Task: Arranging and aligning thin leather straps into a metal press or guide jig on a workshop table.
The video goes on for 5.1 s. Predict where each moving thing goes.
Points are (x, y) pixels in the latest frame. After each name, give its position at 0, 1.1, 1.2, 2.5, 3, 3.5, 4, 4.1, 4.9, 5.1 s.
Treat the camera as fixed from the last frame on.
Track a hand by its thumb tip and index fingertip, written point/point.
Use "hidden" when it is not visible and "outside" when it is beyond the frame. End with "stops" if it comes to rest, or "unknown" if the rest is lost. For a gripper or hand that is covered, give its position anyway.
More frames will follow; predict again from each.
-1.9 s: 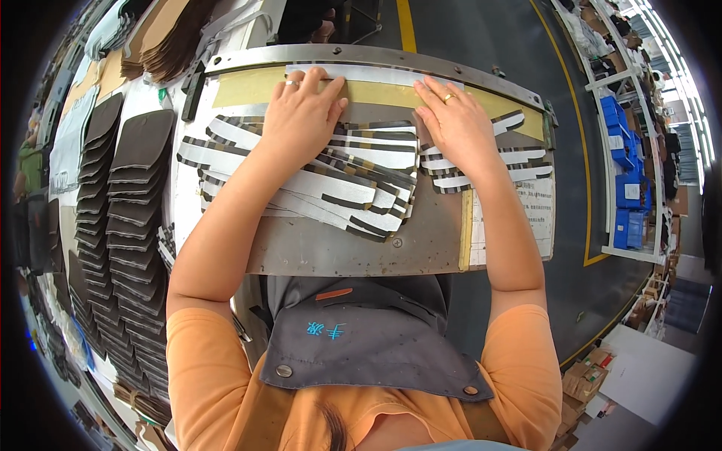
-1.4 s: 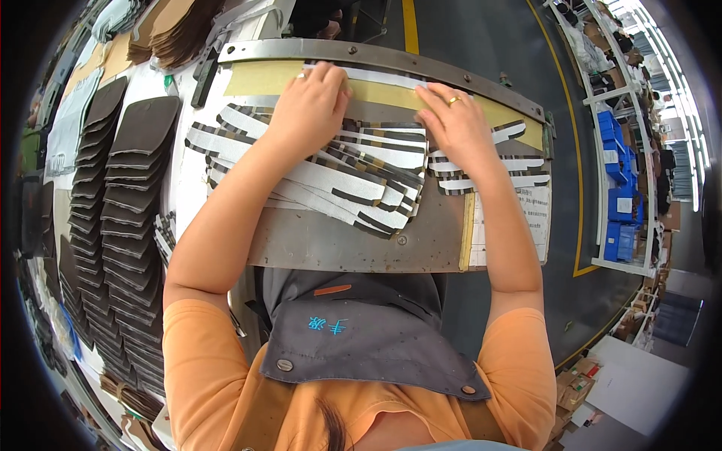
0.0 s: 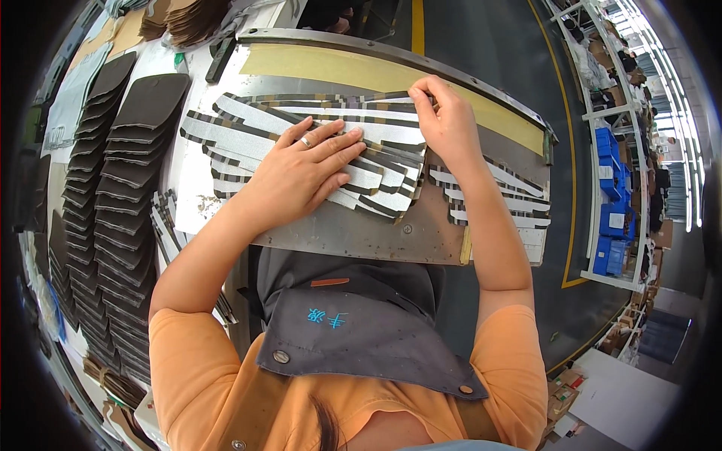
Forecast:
white-backed plaid strap: (333, 99) (301, 101) (299, 101) (410, 74) (402, 75) (485, 145) stops
white-backed plaid strap: hidden hidden hidden hidden hidden (257, 113) (291, 116) (294, 118) (404, 75) (412, 75)
left hand: (340, 176)/(359, 144) (345, 142)/(359, 110) (345, 146)/(358, 113) (373, 94)/(376, 68) (370, 94)/(364, 78) (366, 96)/(365, 89) (340, 189)/(354, 169) (316, 146)/(324, 116) (358, 93)/(363, 70) (357, 93)/(362, 70)
right hand: (413, 92)/(415, 95) (379, 89)/(386, 87) (374, 92)/(381, 91) (440, 113)/(445, 92) (450, 119)/(453, 99) (401, 148)/(403, 123) (369, 141)/(371, 129) (372, 135)/(372, 126) (456, 101)/(459, 93) (436, 115)/(441, 96)

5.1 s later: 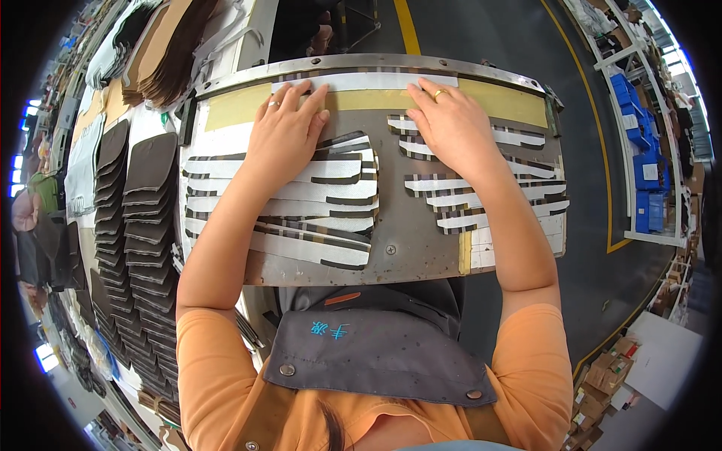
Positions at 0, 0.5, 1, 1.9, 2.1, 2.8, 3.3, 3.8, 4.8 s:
white-backed plaid strap: (364, 81) (358, 85) (422, 108) (408, 124) (408, 124) (408, 124) (408, 124) hidden hidden
white-backed plaid strap: hidden hidden hidden (260, 94) (319, 58) (363, 82) (368, 79) (363, 84) (480, 137)
left hand: (320, 115)/(321, 88) (330, 113)/(331, 88) (292, 77)/(292, 72) (298, 203)/(303, 180) (303, 194)/(306, 176) (332, 109)/(336, 82) (340, 116)/(340, 84) (329, 109)/(327, 91) (318, 223)/(330, 197)
right hand: (413, 112)/(414, 89) (420, 108)/(423, 85) (487, 130)/(483, 112) (364, 92)/(348, 83) (416, 71)/(400, 58) (428, 99)/(430, 86) (412, 112)/(415, 85) (413, 107)/(414, 86) (334, 160)/(338, 143)

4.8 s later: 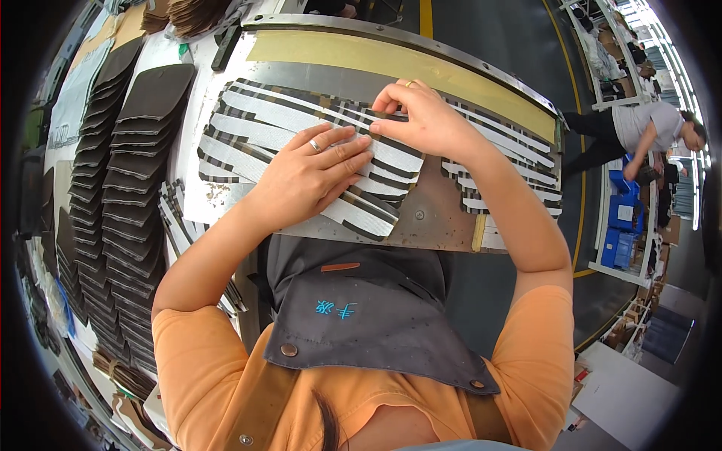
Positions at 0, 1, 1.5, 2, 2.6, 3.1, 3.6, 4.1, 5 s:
white-backed plaid strap: (325, 107) (409, 57) (422, 55) (422, 67) (527, 129) stops
white-backed plaid strap: hidden hidden hidden hidden hidden (373, 63) (386, 59) (399, 58) (408, 62)
left hand: (349, 178)/(369, 154) (366, 79)/(367, 57) (375, 77)/(383, 52) (365, 59)/(365, 54) (357, 94)/(362, 75) (365, 95)/(371, 71) (367, 94)/(369, 76) (369, 80)/(366, 56) (366, 90)/(362, 76)
right hand: (378, 122)/(383, 107) (442, 92)/(445, 75) (450, 96)/(454, 77) (471, 107)/(473, 92) (399, 146)/(404, 131) (433, 65)/(431, 62) (465, 66)/(460, 66) (442, 89)/(446, 74) (452, 96)/(459, 80)

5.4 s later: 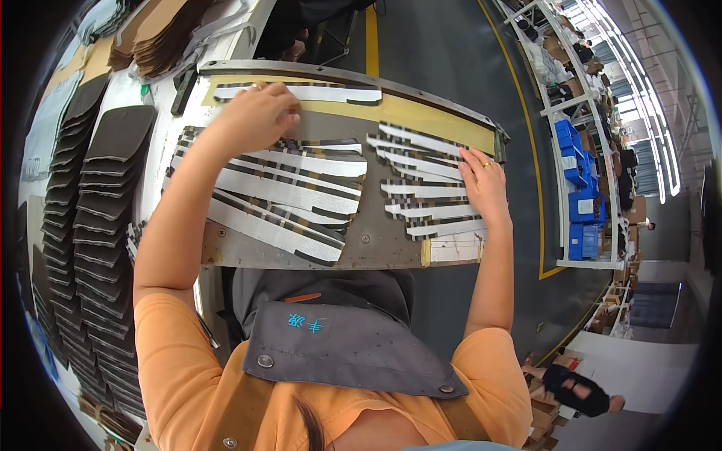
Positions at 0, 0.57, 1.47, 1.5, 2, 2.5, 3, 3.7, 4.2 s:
white-backed plaid strap: (305, 92) (343, 90) (412, 124) (419, 130) (448, 172) (448, 172) hidden hidden hidden
white-backed plaid strap: hidden hidden hidden hidden (324, 154) (312, 100) (318, 98) (504, 70) (359, 93)
white-backed plaid strap: hidden hidden hidden hidden hidden (308, 105) (289, 96) (331, 120) (340, 122)
white-backed plaid strap: hidden hidden hidden hidden hidden (309, 113) (318, 122) (333, 135) (339, 137)
left hand: (291, 120)/(291, 104) (303, 116)/(306, 92) (297, 84)/(299, 77) (299, 82)/(300, 76) (303, 185)/(315, 171) (274, 182)/(290, 159) (315, 136)/(324, 118) (319, 131)/(316, 129) (321, 118)/(324, 94)
right hand: (463, 164)/(463, 151) (375, 129)/(380, 106) (446, 153)/(446, 138) (453, 161)/(453, 146) (369, 164)/(373, 149) (405, 99)/(409, 100) (344, 114)/(342, 101) (491, 81)/(488, 73) (375, 120)/(375, 98)

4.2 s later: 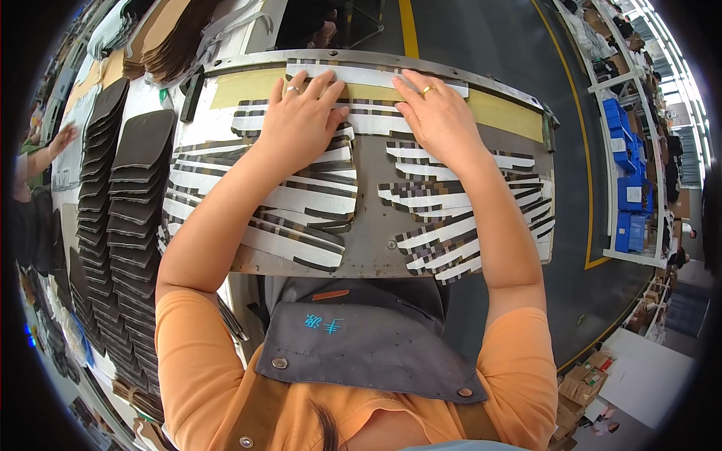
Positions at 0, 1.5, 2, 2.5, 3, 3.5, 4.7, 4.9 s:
white-backed plaid strap: (375, 78) (463, 147) (456, 156) stops
white-backed plaid strap: (361, 109) (338, 89) (354, 93) (350, 102) (428, 41) (365, 76) (413, 84) (470, 126)
white-backed plaid strap: (361, 117) (342, 97) (361, 102) (374, 113) (374, 118) (369, 125) (345, 112) (330, 94)
white-backed plaid strap: hidden hidden hidden hidden hidden hidden (344, 118) (330, 103)
white-backed plaid strap: (361, 126) (342, 105) (362, 112) (377, 126) (381, 138) (372, 146) (347, 125) (331, 111)
left hand: (339, 107)/(340, 80) (323, 109)/(320, 100) (347, 114)/(350, 103) (361, 139)/(363, 124) (360, 143)/(366, 132) (337, 106)/(330, 83) (317, 112)/(311, 108) (306, 102)/(300, 96)
right hand: (401, 105)/(399, 80) (504, 154)/(501, 141) (381, 111)/(375, 99) (399, 78)/(394, 70) (436, 57)/(434, 42) (393, 115)/(392, 89) (464, 123)/(462, 104) (507, 152)/(505, 141)

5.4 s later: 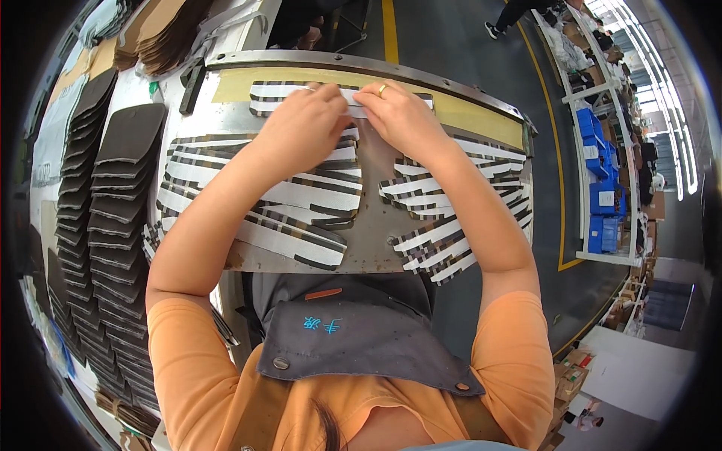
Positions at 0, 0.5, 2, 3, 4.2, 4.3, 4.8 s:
white-backed plaid strap: (350, 96) (459, 51) (364, 85) (487, 149) (487, 149) (487, 149) hidden
white-backed plaid strap: (350, 105) (353, 96) (361, 111) (354, 92) (365, 82) (363, 82) (347, 82)
white-backed plaid strap: (352, 113) (363, 112) (361, 128) (357, 105) stops
left hand: (337, 119)/(334, 111) (351, 134)/(352, 120) (331, 107)/(329, 94) (340, 122)/(344, 108) (337, 108)/(342, 81) (336, 109)/(341, 82) (330, 120)/(327, 113)
right hand: (368, 111)/(359, 98) (473, 33)/(471, 26) (406, 111)/(411, 97) (422, 94)/(425, 93) (411, 116)/(415, 94) (411, 115)/(414, 96) (402, 98)/(404, 90)

